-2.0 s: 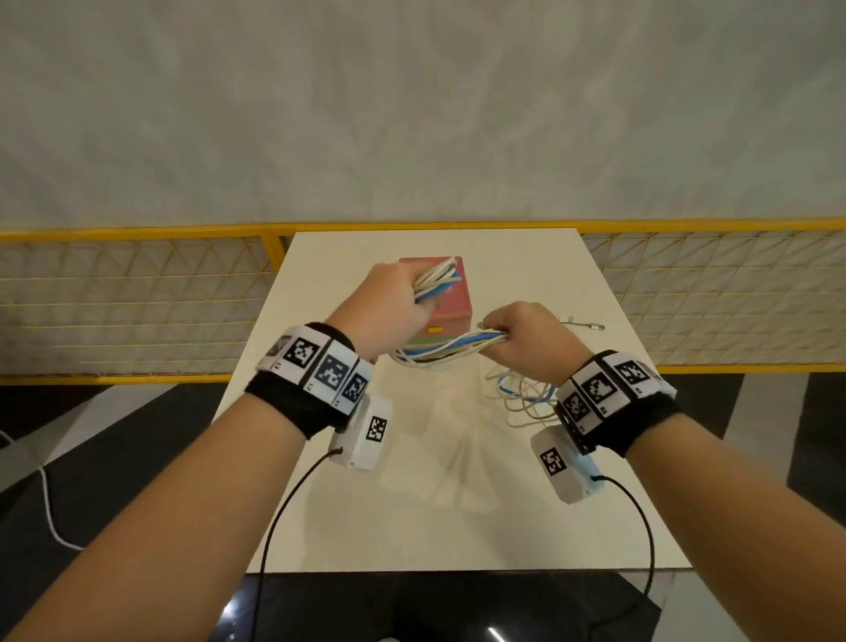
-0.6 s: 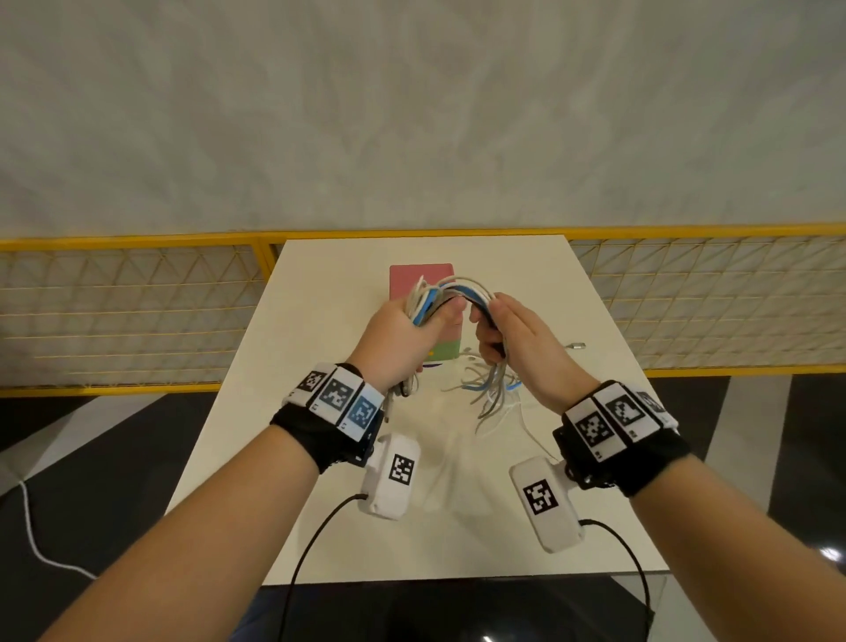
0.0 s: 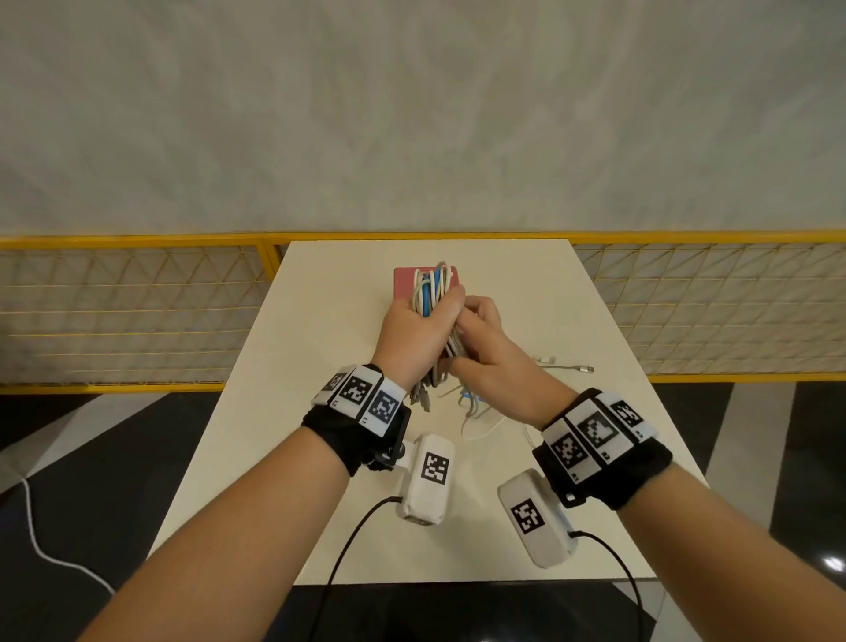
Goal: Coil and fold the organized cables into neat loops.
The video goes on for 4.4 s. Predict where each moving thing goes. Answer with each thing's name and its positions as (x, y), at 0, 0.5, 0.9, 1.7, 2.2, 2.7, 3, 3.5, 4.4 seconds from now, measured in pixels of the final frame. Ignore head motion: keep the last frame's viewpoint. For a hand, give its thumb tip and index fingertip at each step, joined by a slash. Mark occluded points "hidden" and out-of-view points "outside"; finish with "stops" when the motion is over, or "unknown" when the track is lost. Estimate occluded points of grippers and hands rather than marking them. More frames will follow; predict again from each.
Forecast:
bundle of white and blue cables: (436, 311) (425, 301) (409, 267) (390, 263) (402, 262) (417, 257) (384, 235) (410, 275) (407, 307)
left hand: (462, 286)/(462, 314) (448, 265)/(445, 281) (436, 242)/(443, 252) (428, 213)/(422, 263) (436, 215)/(453, 261) (447, 239)/(468, 257) (413, 175)/(412, 206) (440, 252)/(420, 294) (429, 284)/(432, 302)
right hand: (444, 358)/(426, 318) (428, 352)/(424, 293) (409, 336)/(418, 276) (397, 346)/(398, 257) (388, 336)/(380, 280) (394, 342)/(400, 265) (392, 332)/(395, 340) (437, 332)/(434, 334) (450, 295)/(449, 297)

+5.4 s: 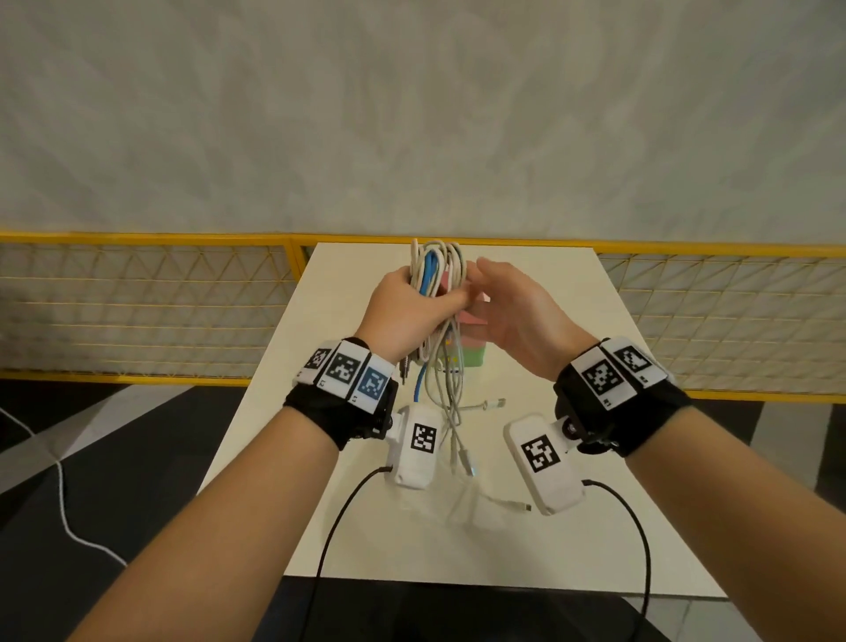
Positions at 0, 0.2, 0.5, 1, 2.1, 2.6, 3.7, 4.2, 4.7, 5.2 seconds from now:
bundle of white and blue cables: (438, 302) (427, 284) (403, 253) (404, 269) (460, 334) (460, 342) (444, 297) (440, 305) (425, 295) (411, 298)
left hand: (474, 286)/(457, 290) (448, 279)/(449, 274) (446, 221)/(425, 241) (443, 239)/(437, 243) (502, 345)/(484, 308) (493, 362)/(488, 335) (481, 284)/(469, 267) (463, 301)/(460, 290) (449, 287)/(446, 277) (436, 280)/(439, 282)
right hand: (469, 266)/(437, 275) (437, 338)/(424, 250) (424, 337)/(430, 270) (406, 347)/(413, 367) (467, 322)/(468, 299) (505, 380)/(473, 304) (474, 254)/(439, 266) (442, 292)/(425, 286) (457, 310)/(429, 283) (457, 311)/(445, 335)

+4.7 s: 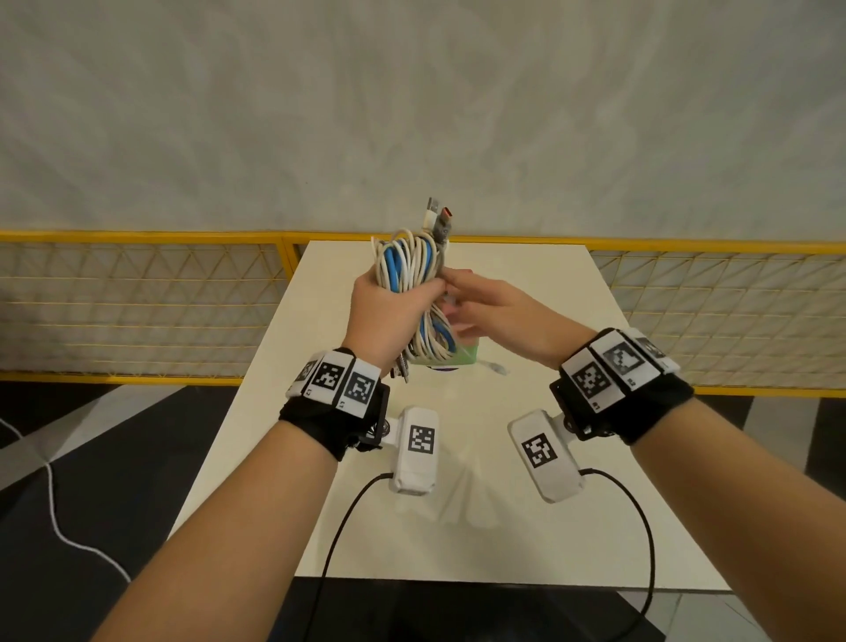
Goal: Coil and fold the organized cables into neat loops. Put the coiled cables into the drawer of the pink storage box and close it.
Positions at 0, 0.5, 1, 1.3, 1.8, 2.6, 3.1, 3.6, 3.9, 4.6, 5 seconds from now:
bundle of white and blue cables: (416, 294) (402, 297) (398, 316) (414, 325) (430, 330) (412, 332) (375, 337) (445, 318) (442, 318) (441, 319) (439, 329)
green drawer with yellow handle: (455, 356) (455, 356) (455, 356) (455, 356) (455, 356) (455, 356) (455, 356) (455, 356) (454, 351) (445, 366) (446, 377)
left hand: (440, 285)/(437, 276) (427, 278)/(430, 281) (422, 311)/(417, 306) (445, 317)/(438, 301) (470, 327)/(447, 302) (447, 323)/(434, 305) (398, 344)/(390, 337) (446, 337)/(435, 300) (439, 337)/(436, 323) (440, 340)/(434, 323) (441, 344)/(434, 327)
right hand: (449, 309)/(420, 282) (449, 309)/(437, 333) (450, 323)/(446, 275) (456, 307)/(451, 314) (459, 333)/(457, 341) (448, 328)/(439, 298) (471, 338)/(442, 312) (484, 377)/(492, 360) (448, 356)/(463, 353) (468, 360)/(479, 338) (475, 389)/(481, 347)

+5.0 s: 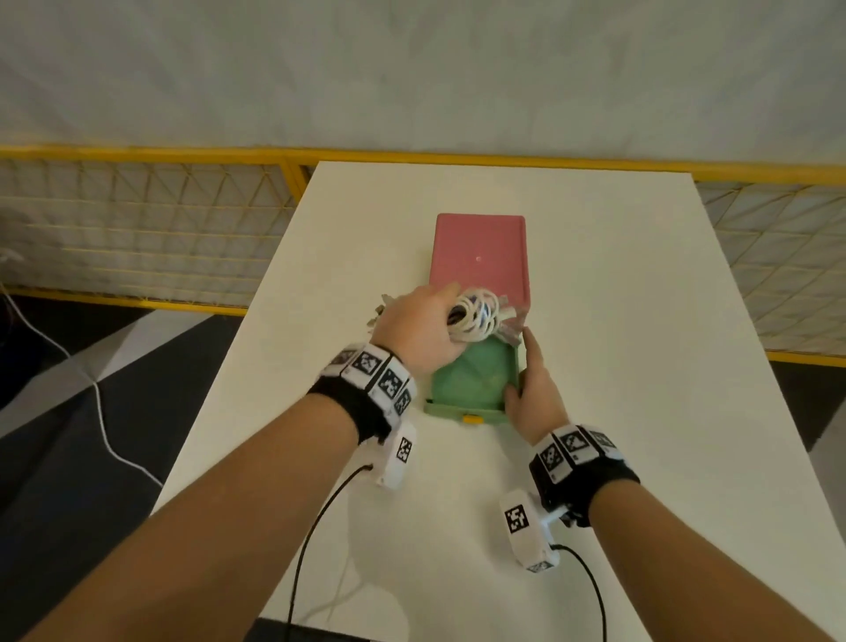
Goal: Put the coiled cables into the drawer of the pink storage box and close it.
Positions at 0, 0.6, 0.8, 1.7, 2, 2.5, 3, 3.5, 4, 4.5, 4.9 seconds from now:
bundle of white and blue cables: (468, 316) (476, 345) (486, 357) (484, 346) (482, 344) (480, 348) (483, 362) (471, 369) stops
green drawer with yellow handle: (472, 384) (491, 393) stops
left hand: (468, 340)/(461, 312) (470, 356)/(465, 357) (474, 379)/(466, 365) (492, 378)/(469, 358) (477, 366)/(462, 360) (481, 384)/(458, 334) (481, 386)/(486, 380) (442, 389)/(453, 363) (440, 380)/(447, 373) (438, 401)/(433, 387) (427, 322)/(432, 303)
right hand: (512, 390)/(526, 331) (492, 388)/(490, 340) (502, 392)/(492, 352) (497, 387)/(488, 337) (499, 390)/(486, 337) (495, 387)/(482, 344) (512, 395)/(500, 374) (518, 415)/(494, 380) (518, 407)/(477, 369) (500, 415)/(475, 368) (492, 405)/(478, 365)

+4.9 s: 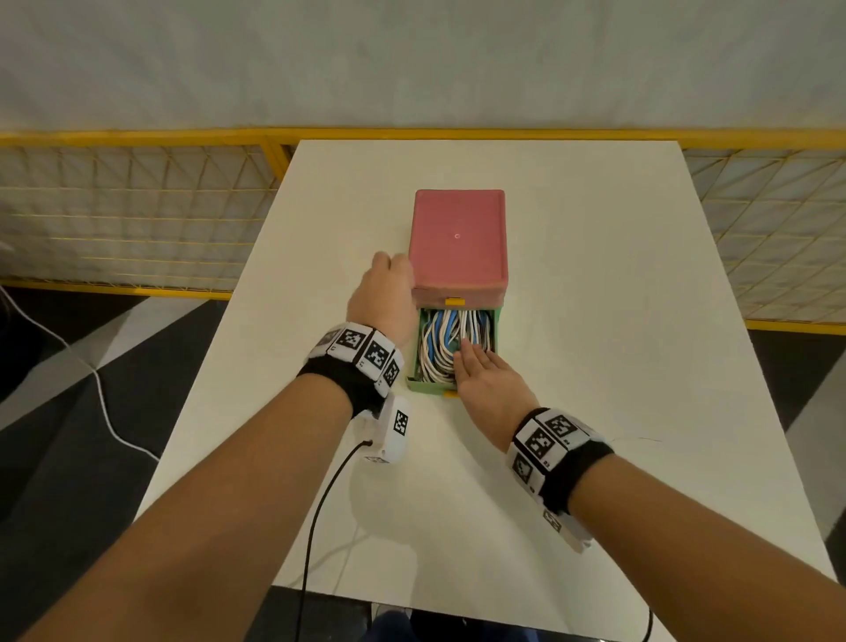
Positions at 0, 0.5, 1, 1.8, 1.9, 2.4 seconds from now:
bundle of white and blue cables: (452, 343) (446, 328) (461, 324) (462, 320) (462, 320) hidden
green drawer with yellow handle: (449, 367) (436, 347) (442, 335) (443, 324) (446, 320) (453, 303)
left hand: (406, 301)/(409, 282) (415, 293)/(458, 250) (418, 296)/(456, 252) (420, 291)/(458, 253) (418, 289)/(458, 253) (418, 282)/(459, 249)
right hand: (471, 380)/(457, 342) (464, 351)/(454, 323) (459, 362)/(441, 337) (442, 346)/(491, 302) (448, 338)/(494, 301) (456, 319)/(503, 297)

